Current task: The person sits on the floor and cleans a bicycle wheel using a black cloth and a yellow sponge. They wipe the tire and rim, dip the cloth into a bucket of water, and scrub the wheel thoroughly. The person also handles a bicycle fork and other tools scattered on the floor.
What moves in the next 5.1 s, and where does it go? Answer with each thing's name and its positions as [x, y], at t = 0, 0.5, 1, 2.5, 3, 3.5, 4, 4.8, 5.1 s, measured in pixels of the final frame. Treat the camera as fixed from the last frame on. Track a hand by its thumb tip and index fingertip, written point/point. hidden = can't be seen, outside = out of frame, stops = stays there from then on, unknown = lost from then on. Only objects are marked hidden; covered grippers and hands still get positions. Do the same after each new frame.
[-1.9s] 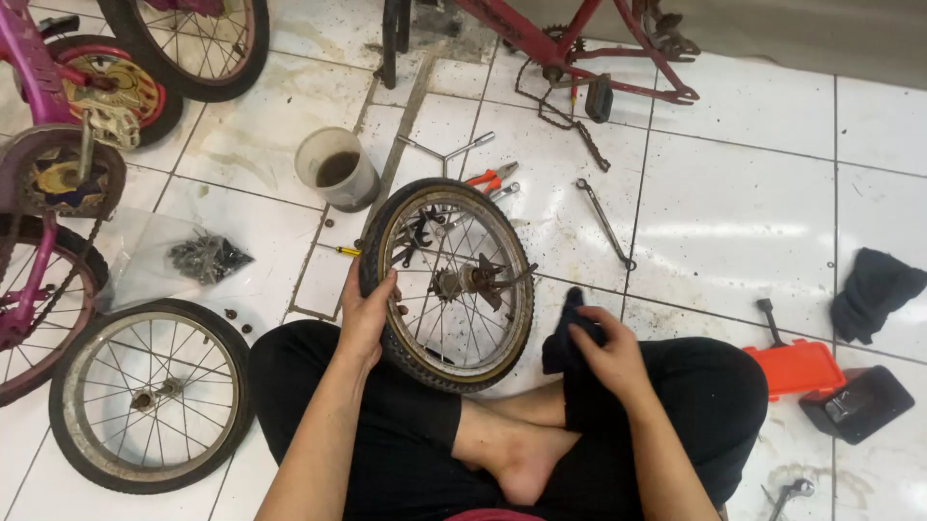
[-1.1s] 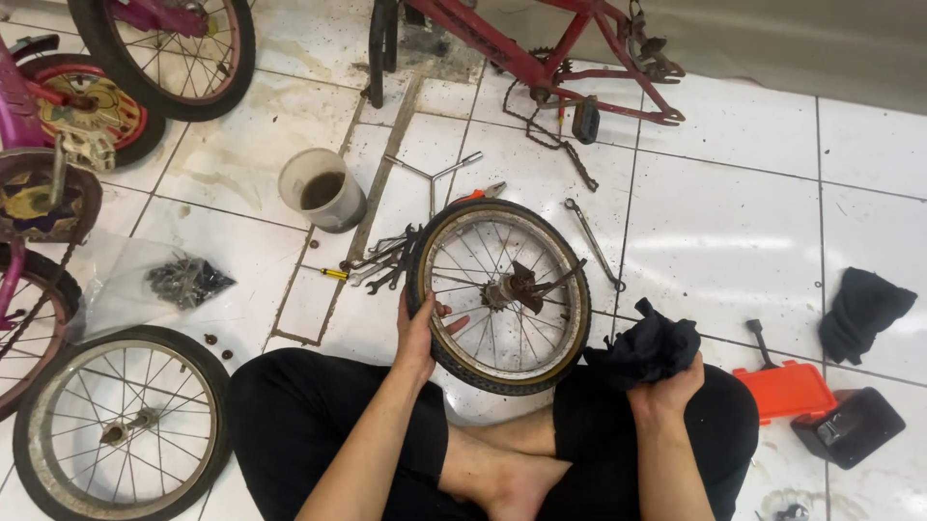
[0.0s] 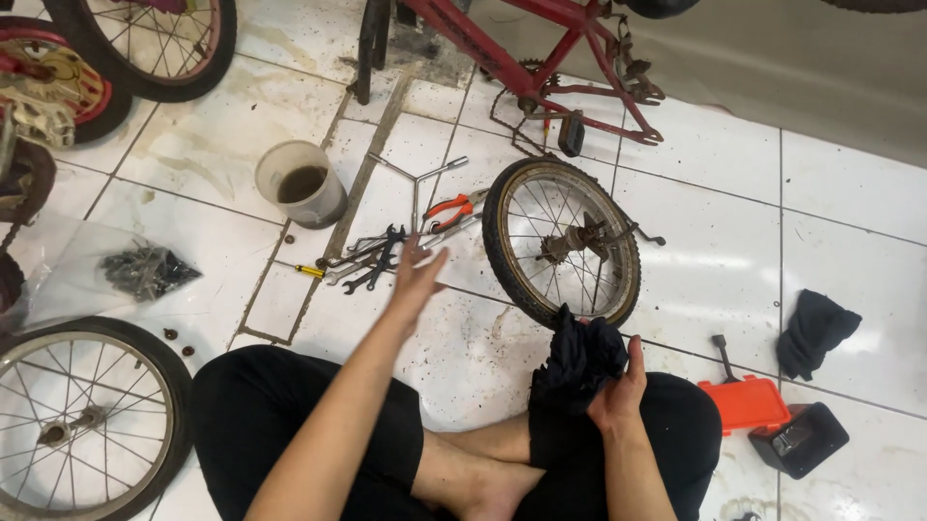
bicycle wheel with smooth tire and silver rim: [72, 430] [72, 430] [80, 412] [198, 411] [363, 373] [423, 339] [418, 347] [426, 328] [432, 324]
black cloth: [579, 362] [531, 389] [423, 307] [325, 271] [513, 300] [541, 373] [532, 364] [544, 373] [506, 374]
left hand: [448, 246]/[413, 235] [92, 494]/outside [120, 483]/[109, 507] outside/[121, 515] [263, 422]/[262, 376] [346, 290]/[361, 284] [347, 302]/[354, 283] [372, 271]/[372, 258] [359, 250]/[375, 254]
right hand: [638, 332]/[588, 322] [542, 356]/[524, 352] [430, 301]/[434, 274] [349, 223]/[336, 232] [513, 301]/[529, 280] [542, 370]/[554, 355] [533, 363]/[542, 351] [558, 362]/[576, 351] [533, 362]/[539, 346]

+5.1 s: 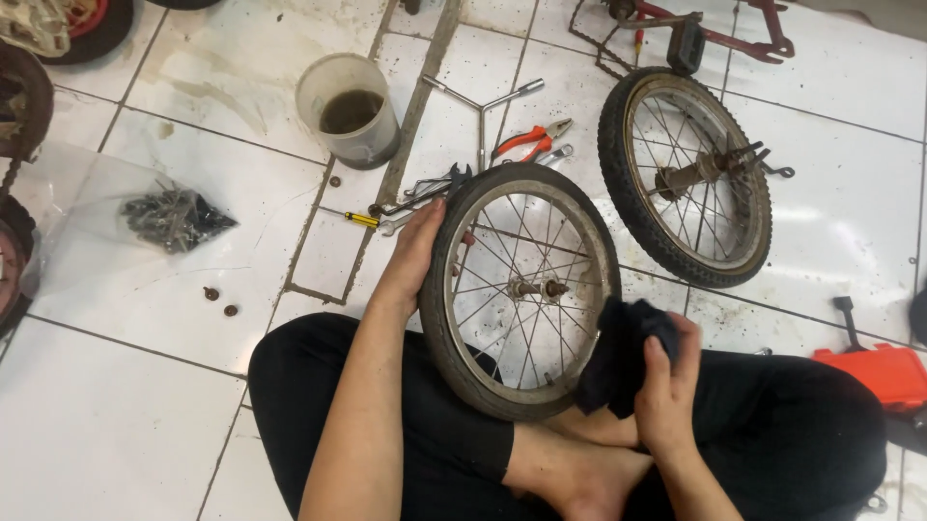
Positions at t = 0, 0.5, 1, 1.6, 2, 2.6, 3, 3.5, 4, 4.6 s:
bicycle wheel with smooth tire and silver rim: [520, 292] [523, 290] [524, 286] [523, 286] [523, 286] [529, 298] [499, 273] [479, 262] stops
black cloth: [621, 355] [480, 228] [498, 224] [476, 249] [500, 384] [398, 87] [342, 76] [343, 115] [346, 116] [341, 123]
left hand: [434, 201]/[448, 207] [446, 202]/[458, 199] [451, 204]/[461, 200] [449, 202]/[458, 199] [444, 209]/[454, 204] [462, 208]/[475, 207] [437, 178]/[466, 203] [440, 185]/[456, 215] [438, 205]/[455, 213] [442, 201]/[453, 220]
right hand: [660, 342]/[665, 322] [462, 237]/[462, 214] [490, 240]/[485, 214] [466, 266]/[460, 237] [504, 412]/[481, 386] [410, 76]/outside [343, 81]/[341, 30] [352, 129]/[336, 123] [342, 132]/[376, 125] [319, 132]/[350, 120]

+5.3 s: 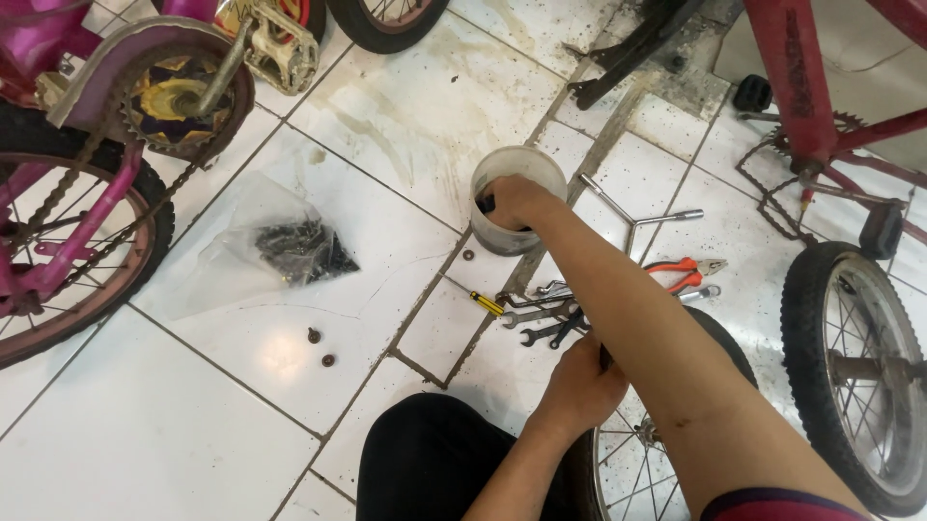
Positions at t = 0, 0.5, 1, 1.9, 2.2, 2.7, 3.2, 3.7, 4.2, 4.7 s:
left hand: [627, 356]/[626, 358] [627, 347]/[624, 361] [631, 339]/[625, 354] [630, 346]/[624, 347] [625, 349]/[625, 353] [624, 346]/[624, 347] [633, 336]/[622, 349] [628, 339]/[622, 342] stops
right hand: [494, 213]/[482, 199] [473, 200]/[503, 211] [480, 223]/[496, 199] [487, 198]/[495, 197] [486, 198]/[491, 196] [482, 201]/[489, 192] [489, 216]/[496, 184] [496, 203]/[485, 177] [489, 195]/[499, 196] [482, 192]/[495, 194]

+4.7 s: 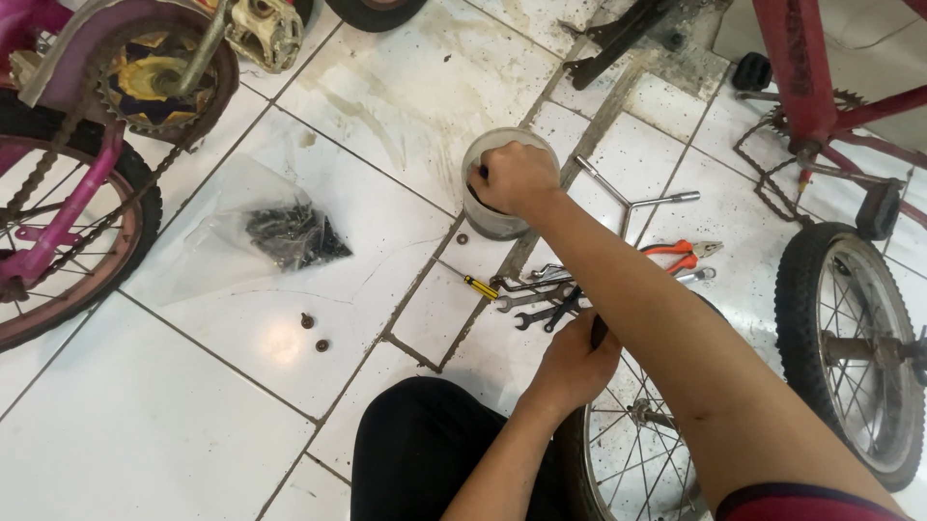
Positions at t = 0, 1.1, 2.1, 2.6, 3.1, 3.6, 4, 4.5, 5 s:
bicycle wheel with smooth tire and silver rim: [649, 415] [648, 417] [649, 418] [655, 423] [672, 440] [658, 436] [659, 433] [652, 428] [660, 432]
black cloth: [481, 175] [497, 152] [491, 165] [517, 155] [687, 336] [604, 491] [633, 395] outside [671, 360]
left hand: [616, 322]/[617, 323] [620, 320]/[611, 320] [622, 322]/[612, 321] [620, 311]/[610, 318] [610, 318]/[612, 322] [596, 318]/[597, 317] [603, 318]/[602, 319] [588, 315]/[590, 322] [610, 316]/[608, 318]
right hand: [473, 174]/[488, 176] [465, 148]/[485, 155] [469, 176]/[487, 156] [499, 135]/[510, 124] [658, 318]/[681, 288] [591, 511]/[584, 460] [604, 411]/[629, 374] outside [653, 385]/[665, 353]

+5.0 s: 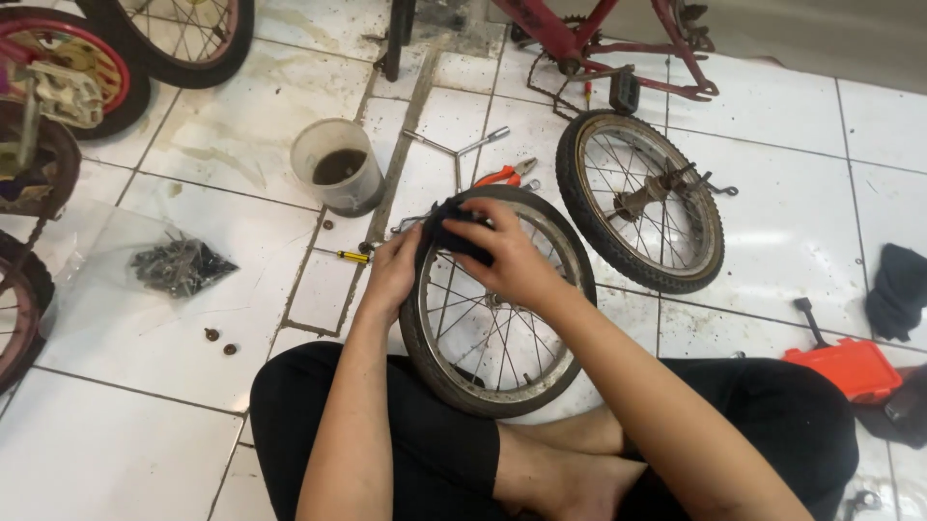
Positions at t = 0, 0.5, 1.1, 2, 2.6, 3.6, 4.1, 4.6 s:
black cloth: [456, 232] [512, 225] [523, 213] [577, 374] [502, 403] [469, 389] [435, 269] [537, 331]
left hand: [418, 222]/[430, 230] [421, 228]/[433, 233] [435, 238]/[428, 233] [426, 244]/[419, 239] [426, 240]/[414, 235] [414, 243]/[427, 259] [418, 237]/[431, 246] [412, 238]/[425, 251]
right hand: [457, 258]/[445, 226] [520, 224]/[524, 204] [532, 238]/[521, 206] [582, 388]/[573, 362] [497, 418]/[514, 412] [477, 423]/[456, 391] [424, 296]/[424, 258] [536, 360]/[516, 315]

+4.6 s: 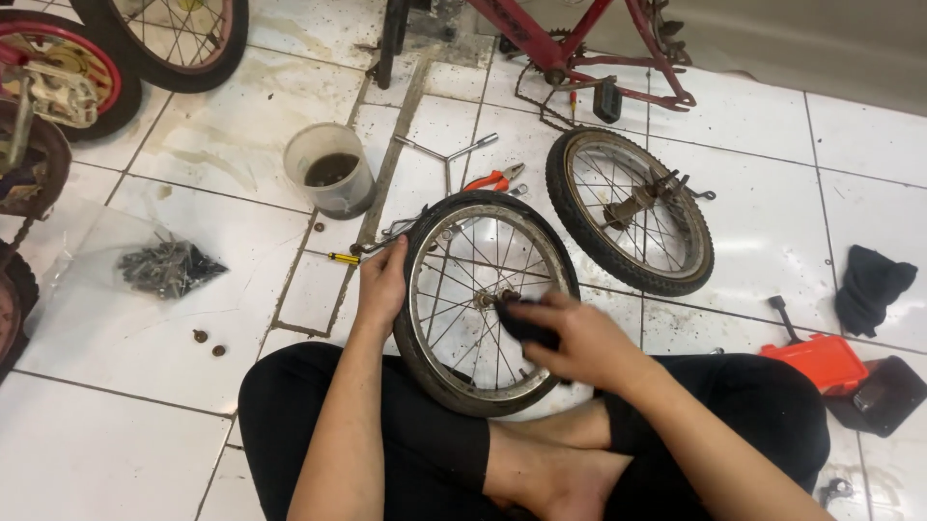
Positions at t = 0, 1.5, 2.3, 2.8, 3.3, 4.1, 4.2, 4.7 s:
black cloth: [527, 323] [501, 359] [508, 384] [467, 382] [466, 380] [469, 230] [497, 233] [553, 331]
left hand: [405, 235]/[418, 248] [399, 243]/[410, 266] [399, 237]/[409, 250] [396, 242]/[412, 252] [404, 239]/[414, 248] [403, 244]/[409, 242] [396, 244]/[401, 243] [394, 246]/[401, 249]
right hand: [526, 351]/[507, 308] [498, 380]/[496, 346] [516, 411]/[504, 383] [464, 405]/[448, 375] [462, 408]/[448, 381] [476, 243]/[457, 207] [508, 244]/[503, 213] [567, 350]/[561, 323]

